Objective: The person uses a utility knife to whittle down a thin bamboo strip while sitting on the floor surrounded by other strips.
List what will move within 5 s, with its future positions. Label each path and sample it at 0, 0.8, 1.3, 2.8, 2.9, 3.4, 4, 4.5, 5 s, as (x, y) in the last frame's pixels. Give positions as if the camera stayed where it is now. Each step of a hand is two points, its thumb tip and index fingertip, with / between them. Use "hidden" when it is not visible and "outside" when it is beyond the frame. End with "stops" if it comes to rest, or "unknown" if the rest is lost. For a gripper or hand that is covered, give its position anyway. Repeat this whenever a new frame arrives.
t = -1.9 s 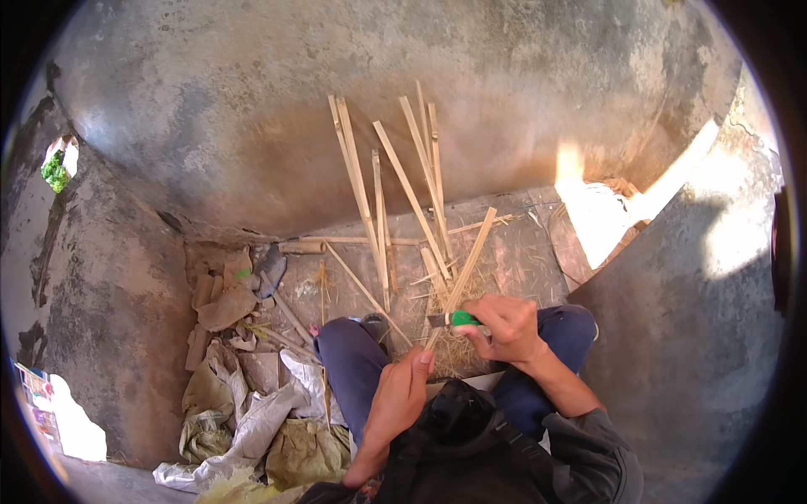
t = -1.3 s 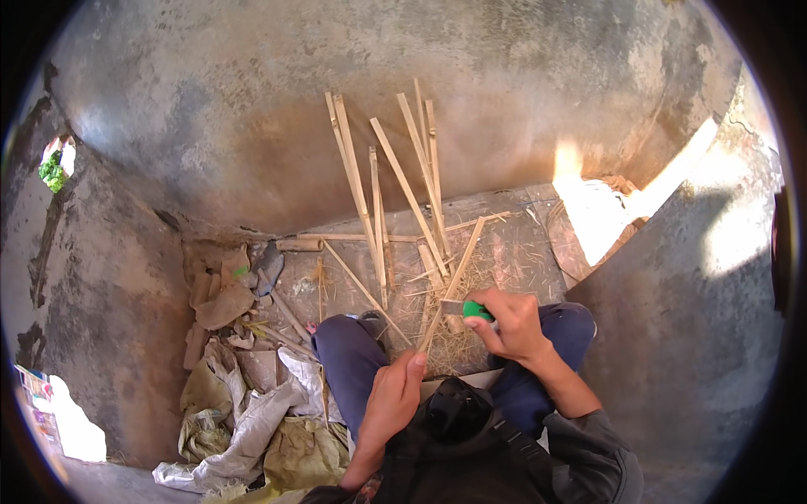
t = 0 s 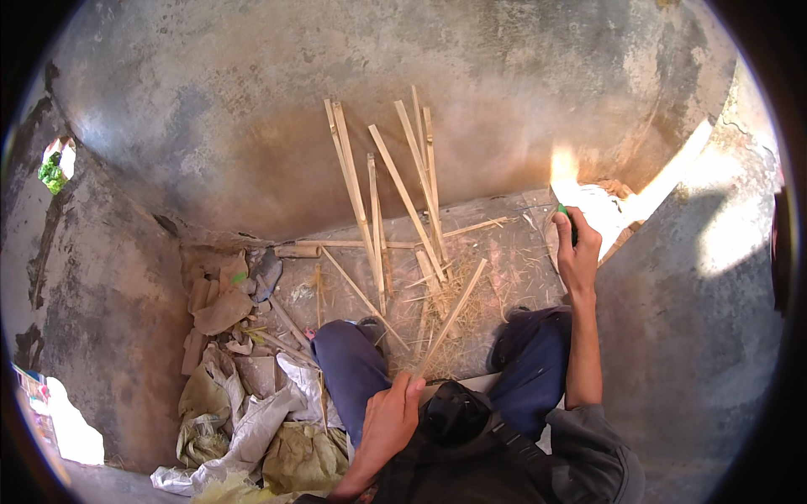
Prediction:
green utility knife: (564, 212) (448, 336) (475, 292) (465, 308) (493, 271) (539, 237) (448, 334) (461, 314) (501, 263)
flat bamboo strip: (451, 320) (448, 288) (450, 296) (458, 290) (457, 296) (444, 310) (453, 282) (453, 286) (454, 297)
left hand: (420, 380)/(410, 388) (434, 350)/(418, 350) (431, 354)/(420, 360) (424, 353)/(424, 370) (424, 358)/(423, 373) (408, 371)/(418, 394) (419, 348)/(425, 370) (418, 354)/(420, 373) (418, 362)/(418, 382)
right hand: (555, 213)/(557, 214) (441, 348)/(447, 332) (467, 300)/(477, 287) (462, 310)/(473, 297) (482, 283)/(491, 273) (533, 239)/(537, 236) (439, 345)/(449, 327) (454, 322)/(465, 305) (490, 271)/(500, 259)

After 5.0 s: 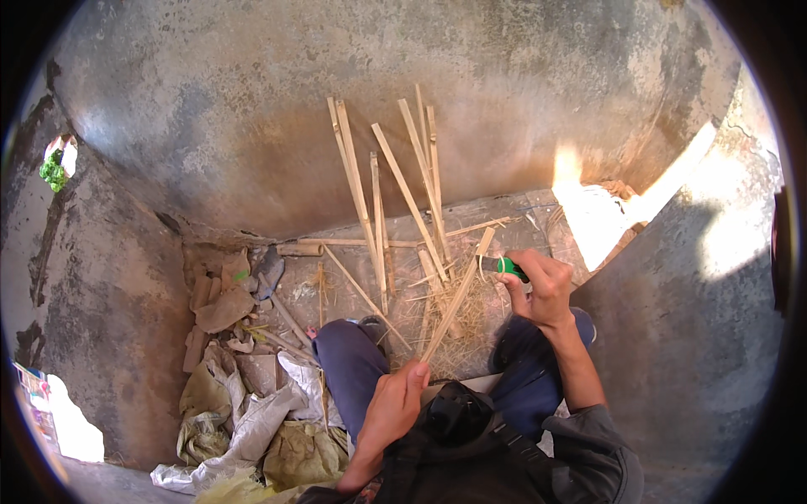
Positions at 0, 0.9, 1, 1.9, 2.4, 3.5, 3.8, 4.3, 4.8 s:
green utility knife: (506, 265) (511, 258) (512, 258) (472, 306) (457, 314) (451, 321) (460, 310) (504, 273) (447, 330)
flat bamboo strip: (458, 299) (436, 344) (437, 344) (443, 315) (444, 304) (437, 305) (437, 308) (430, 320) (437, 311)
left hand: (421, 364)/(420, 383) (415, 353)/(442, 378) (416, 353)/(443, 374) (433, 331)/(439, 320) (436, 331)/(435, 321) (436, 341)/(419, 325) (435, 341)/(423, 324) (423, 354)/(416, 338) (431, 344)/(424, 326)
right hand: (494, 273)/(505, 261) (483, 269)/(471, 256) (484, 269)/(472, 257) (464, 314)/(474, 299) (451, 323)/(459, 307) (444, 329)/(456, 313) (453, 316)/(465, 300) (495, 279)/(502, 269) (439, 341)/(450, 323)

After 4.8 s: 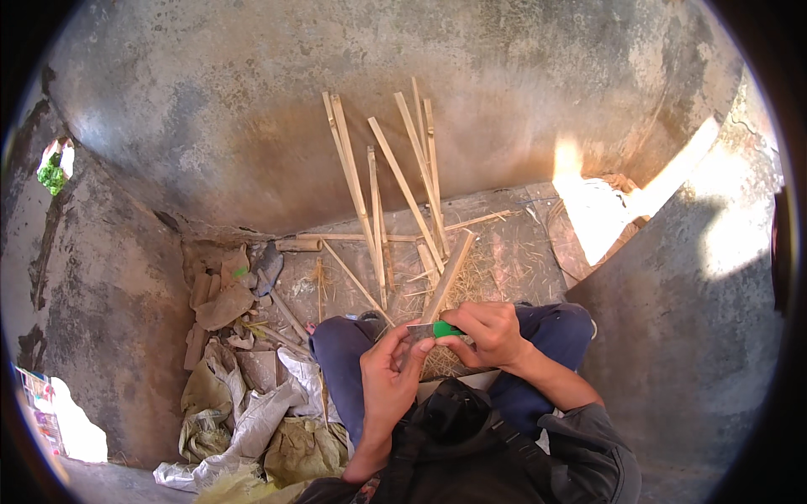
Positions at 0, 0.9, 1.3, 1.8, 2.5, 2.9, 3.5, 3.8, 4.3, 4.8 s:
green utility knife: (443, 329) (453, 313) (547, 230) (444, 328) (451, 322) (539, 226) (448, 322) (451, 318) (511, 247) (470, 234)
flat bamboo strip: (432, 309) (434, 309) (420, 331) (435, 313) (438, 318) (430, 346) (432, 323) (435, 317) (428, 341) (410, 323)
left hand: (427, 343)/(420, 324) (424, 344)/(420, 329) (410, 359)/(414, 347) (422, 341)/(430, 350) (423, 345)/(433, 342) (416, 362)/(427, 354) (419, 352)/(427, 337) (424, 351)/(424, 334) (416, 365)/(418, 350) (405, 347)/(405, 332)
right hand: (434, 340)/(446, 321) (445, 321)/(462, 303) (535, 236)/(540, 233) (437, 338)/(449, 319) (442, 332)/(459, 313) (522, 241)/(529, 235) (440, 333)/(452, 315) (443, 328)/(456, 311) (503, 254)/(513, 244) (470, 241)/(480, 234)

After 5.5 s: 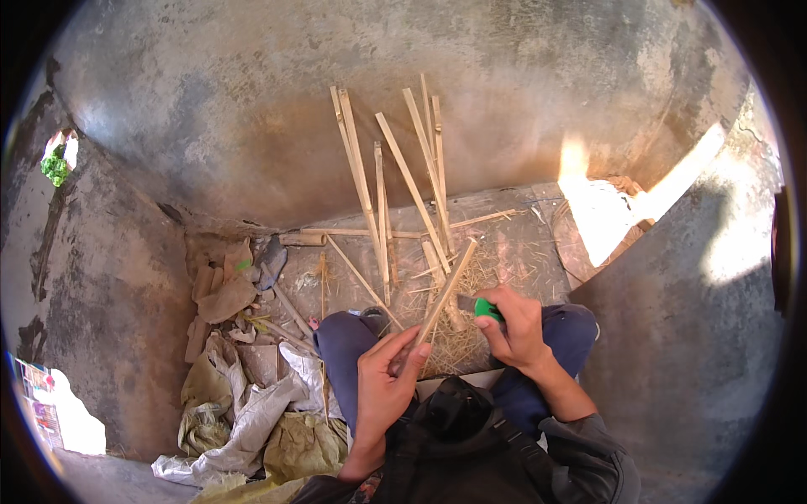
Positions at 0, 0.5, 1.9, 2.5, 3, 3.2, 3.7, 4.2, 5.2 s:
green utility knife: (484, 307) (453, 330) (454, 330) (466, 318) (477, 316) (457, 332) (463, 322) (486, 304) (568, 222)
flat bamboo strip: (434, 315) (441, 312) (442, 312) (445, 313) (438, 323) (446, 319) (446, 319) (435, 324) (438, 348)
left hand: (428, 346)/(422, 328) (438, 348)/(420, 332) (437, 352)/(419, 333) (433, 353)/(420, 335) (433, 356)/(425, 339) (438, 356)/(427, 338) (434, 354)/(427, 334) (427, 354)/(428, 338) (425, 368)/(433, 354)
right hand: (469, 317)/(478, 298) (443, 342)/(455, 321) (446, 342)/(458, 323) (465, 317)/(478, 299) (465, 324)/(478, 306) (447, 343)/(460, 323) (459, 324)/(473, 308) (473, 311)/(484, 295) (546, 234)/(551, 229)

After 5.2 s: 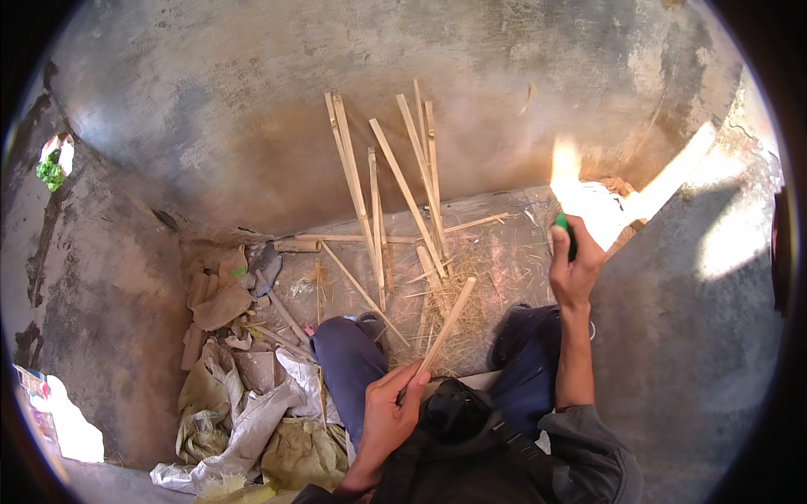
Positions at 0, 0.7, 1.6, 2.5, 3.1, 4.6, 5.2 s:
green utility knife: (561, 223) (503, 259) (532, 220) (444, 311) (437, 324) (555, 174) (441, 315)
flat bamboo strip: (435, 349) (432, 346) (447, 326) (446, 240) (451, 225) (453, 299) (445, 237)
left hand: (423, 369)/(431, 355) (417, 362)/(423, 341) (414, 385)/(424, 390) (433, 346)/(417, 341) (437, 332)/(420, 328) (420, 381)/(412, 388) (425, 337)/(417, 342)
right hand: (540, 235)/(544, 231) (478, 265)/(474, 278) (508, 223)/(505, 234) (439, 324)/(449, 308) (435, 334)/(443, 319) (547, 175)/(550, 177) (438, 325)/(445, 307)

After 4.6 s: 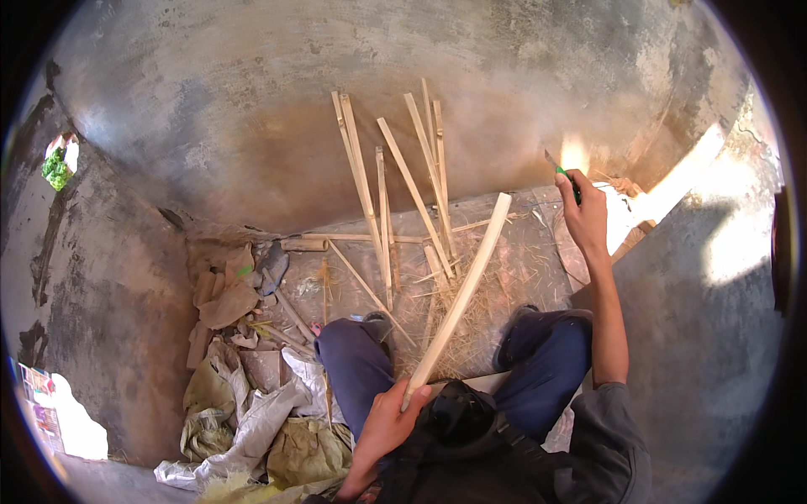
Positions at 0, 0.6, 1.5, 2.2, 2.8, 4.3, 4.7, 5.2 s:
green utility knife: (564, 175) (447, 319) (451, 313) (506, 228) (482, 263) (440, 336) (439, 332) (464, 298)
flat bamboo strip: (460, 302) (452, 240) (452, 241) (452, 300) (436, 271) (448, 224) (453, 228) (460, 237)
left hand: (426, 385)/(418, 391) (431, 341)/(423, 346) (430, 343)/(425, 348) (427, 386)/(424, 400) (411, 363)/(413, 374) (439, 340)/(427, 339) (433, 340)/(430, 345) (435, 346)/(426, 356)
right hand: (556, 176)/(558, 178) (445, 329)/(451, 310) (446, 326)/(458, 307) (508, 223)/(512, 216) (478, 270)/(482, 259) (438, 346)/(445, 330) (438, 343)/(446, 327) (460, 301)/(473, 290)

